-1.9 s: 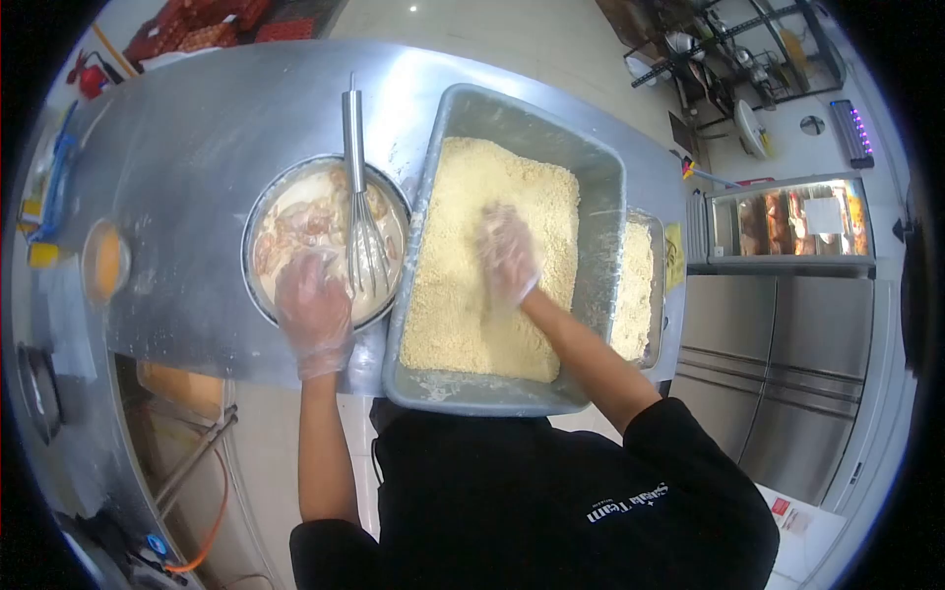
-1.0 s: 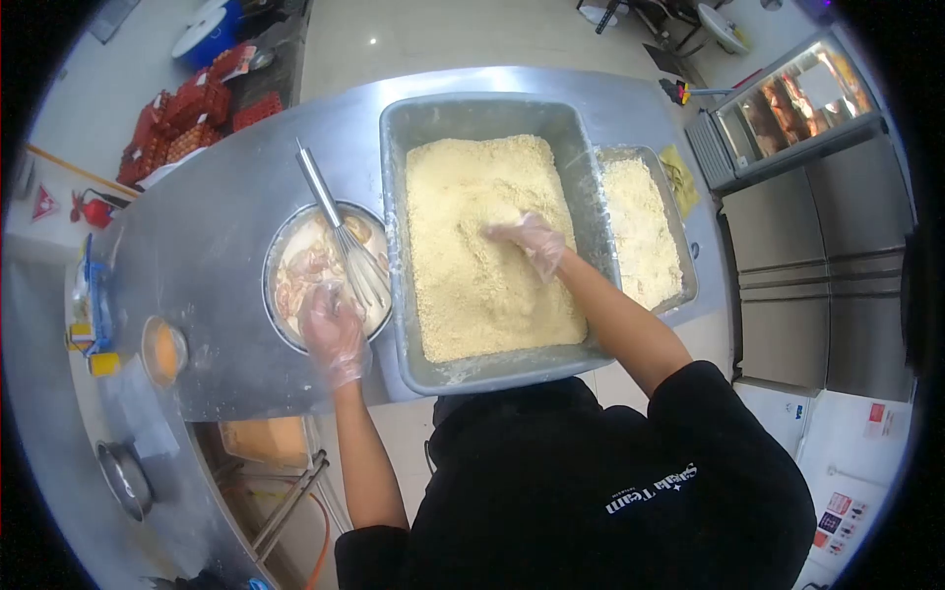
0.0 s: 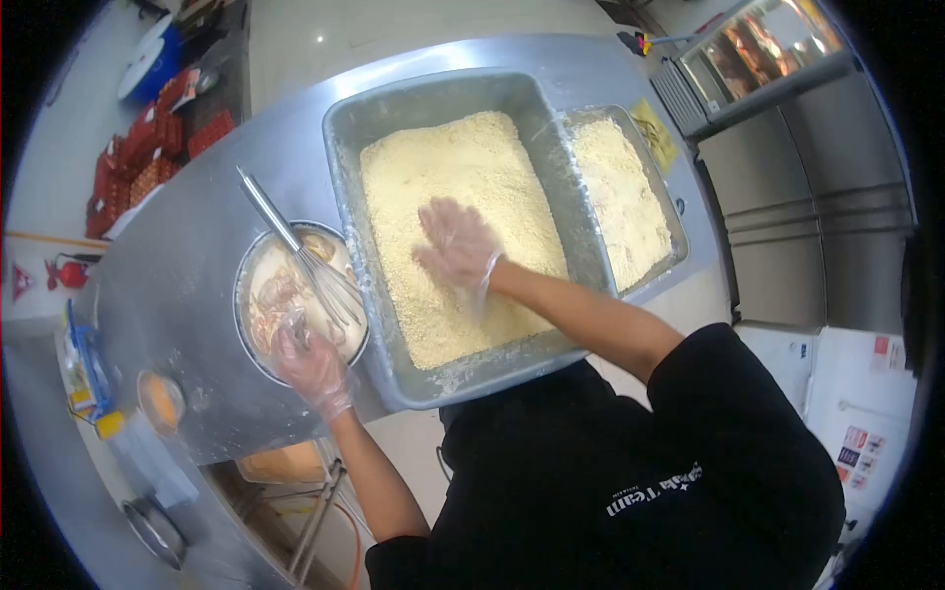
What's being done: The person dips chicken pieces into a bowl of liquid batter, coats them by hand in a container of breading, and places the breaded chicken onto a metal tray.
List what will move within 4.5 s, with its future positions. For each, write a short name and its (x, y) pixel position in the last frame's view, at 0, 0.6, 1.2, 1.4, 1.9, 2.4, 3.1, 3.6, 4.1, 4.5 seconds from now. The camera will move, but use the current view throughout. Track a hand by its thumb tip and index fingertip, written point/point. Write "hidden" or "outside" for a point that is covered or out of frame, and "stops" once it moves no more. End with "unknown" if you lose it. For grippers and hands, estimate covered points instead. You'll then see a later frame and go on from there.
chicken piece: (461, 263) (464, 252) (457, 246) (461, 247) (471, 250) (482, 253) (624, 126) (576, 159) (583, 158) (588, 156)
left hand: (310, 331)/(289, 317) (312, 333)/(298, 315) (315, 334)/(305, 316) (313, 334)/(303, 316) (317, 327)/(307, 313) (323, 330)/(317, 309) (341, 334)/(318, 312) (318, 337)/(300, 318) (328, 351)/(309, 322) (316, 334)/(297, 308)
right hand: (421, 248)/(437, 200) (482, 273)/(471, 236) (461, 323)/(432, 305) (478, 247)/(467, 223) (429, 238)/(438, 200) (479, 256)/(489, 231) (633, 119)/(631, 110) (592, 149)/(597, 156) (589, 129)/(580, 119) (506, 214)/(502, 215)

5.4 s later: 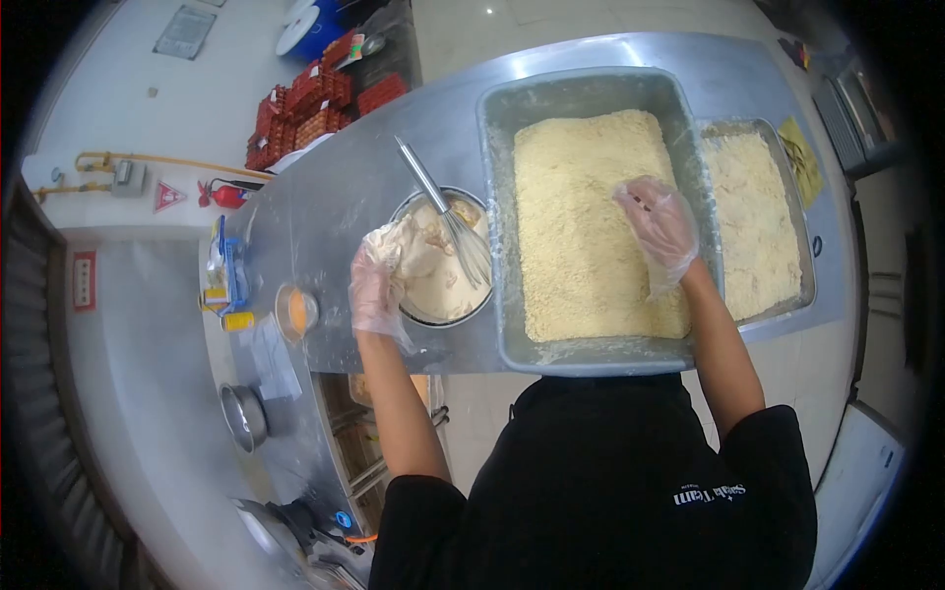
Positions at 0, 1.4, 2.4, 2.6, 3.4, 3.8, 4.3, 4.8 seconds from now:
chicken piece: (405, 249) (605, 258) (596, 250) (595, 248) (566, 227) stops
left hand: (399, 247)/(393, 227) (528, 198)/(526, 186) (444, 277)/(439, 267) (447, 282)/(438, 268) (449, 281)/(442, 270) (451, 283)/(442, 272) (447, 278)/(442, 261) (442, 274)/(444, 268)
right hand: (622, 198)/(626, 194) (555, 212)/(547, 179) (560, 237)/(566, 200) (590, 264)/(613, 235) (575, 296)/(568, 264) (578, 190)/(586, 171) (558, 184)/(553, 157) (559, 181)/(554, 154)

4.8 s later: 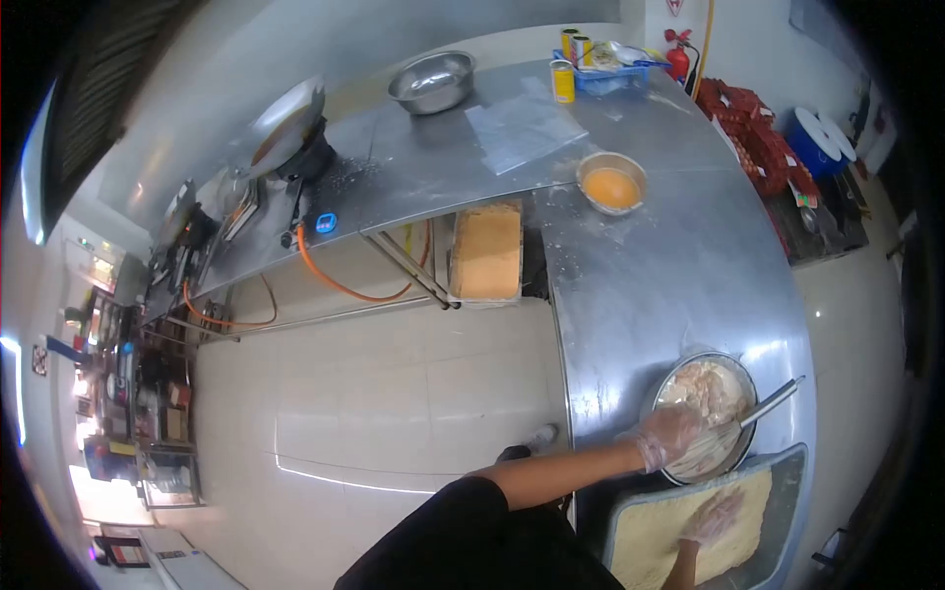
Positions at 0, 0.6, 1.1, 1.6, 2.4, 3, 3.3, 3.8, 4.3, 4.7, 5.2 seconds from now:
chicken piece: (704, 529) (704, 529) (704, 529) (704, 529) (694, 533) (685, 564) (686, 571) (687, 583) outside outside outside
left hand: (690, 427)/(692, 424) (686, 434)/(693, 427) (685, 442)/(695, 425) (689, 442)/(700, 429) (683, 443)/(696, 430) (687, 453)/(700, 440) (685, 447)/(694, 437) (687, 450)/(693, 443) (672, 427)/(692, 412) (691, 461)/(712, 445) (664, 437)/(679, 413)
right hand: (722, 491)/(741, 484) (711, 536)/(713, 519) (644, 541)/(645, 534) (692, 543)/(707, 527) (699, 519)/(711, 524) (714, 559)/(718, 558) (677, 512)/(700, 515) (682, 579)/(681, 587) outside outside outside

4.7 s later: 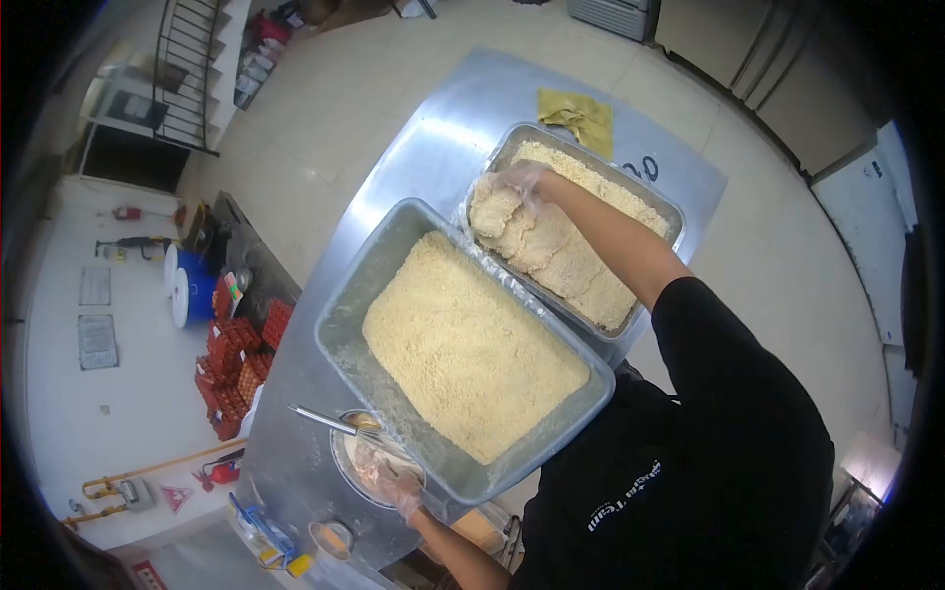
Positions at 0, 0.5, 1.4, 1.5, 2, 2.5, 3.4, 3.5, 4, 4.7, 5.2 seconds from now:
chicken piece: hidden hidden (371, 471) (369, 481) (364, 484) (374, 479) (466, 358) (466, 353) (481, 352) hidden hidden
left hand: (399, 465)/(379, 451) (414, 468)/(396, 460) (362, 479)/(362, 464) (359, 483)/(357, 467) (353, 493)/(343, 482) (367, 489)/(360, 479) (440, 366)/(442, 357) (443, 362)/(445, 357) (449, 346)/(450, 340) (378, 490)/(368, 485) (385, 484)/(371, 475)
right hand: (492, 183)/(499, 187) (488, 197)/(503, 199) (456, 359)/(463, 353) (457, 355)/(460, 348) (458, 363)/(456, 351) (455, 405)/(436, 383) (449, 316)/(444, 302) (449, 314)/(445, 304) (477, 423)/(493, 411) (451, 385)/(451, 365) (417, 387)/(408, 345)

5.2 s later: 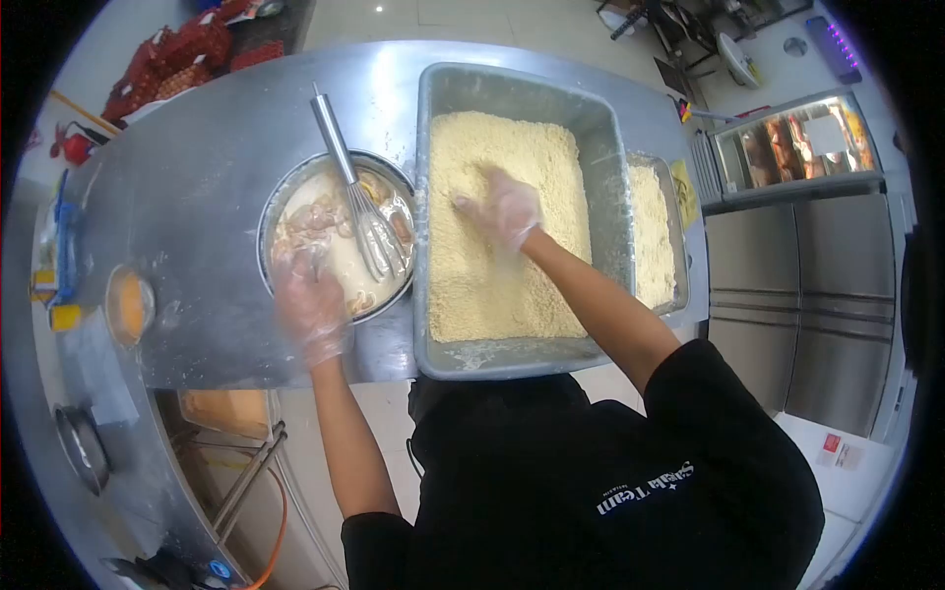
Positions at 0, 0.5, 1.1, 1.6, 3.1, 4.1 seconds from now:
chicken piece: hidden (515, 218) (492, 210) hidden (525, 202) (505, 262)
right hand: (462, 209)/(486, 171) (520, 234)/(509, 212) (485, 256)/(468, 267) (464, 204)/(466, 171) (514, 234)/(522, 219) (500, 258)/(503, 233)

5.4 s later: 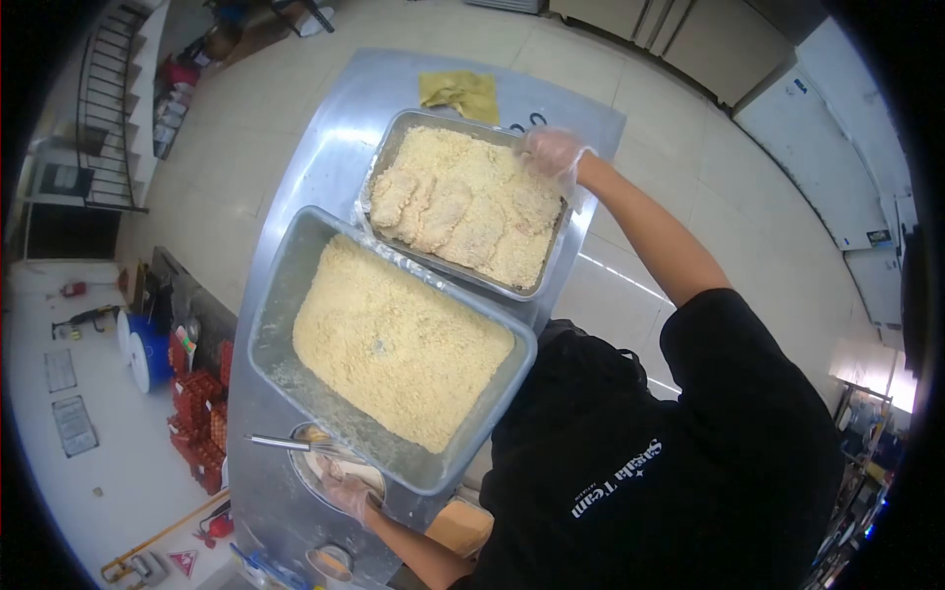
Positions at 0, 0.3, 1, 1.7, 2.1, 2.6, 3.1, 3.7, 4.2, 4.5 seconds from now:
chicken piece: hidden hidden hidden (340, 473) (324, 493) (312, 481) (317, 474) (335, 487) (325, 495) (316, 498)
left hand: (341, 473)/(328, 462) (338, 469)/(330, 459) (328, 474)/(320, 464) (340, 483)/(337, 478) (309, 498)/(311, 491) (301, 492)/(298, 481) (319, 476)/(303, 472) (341, 489)/(333, 486) (322, 493)/(316, 485) (314, 493)/(309, 485)
right hand: (522, 159)/(524, 152) (538, 168)/(541, 169) (488, 158)/(475, 146) (402, 332)/(393, 333) (401, 364)/(392, 366) (401, 353)/(396, 351) (403, 354)/(398, 352) (401, 358)/(398, 355) (400, 357)/(400, 351) (404, 353)/(402, 347)

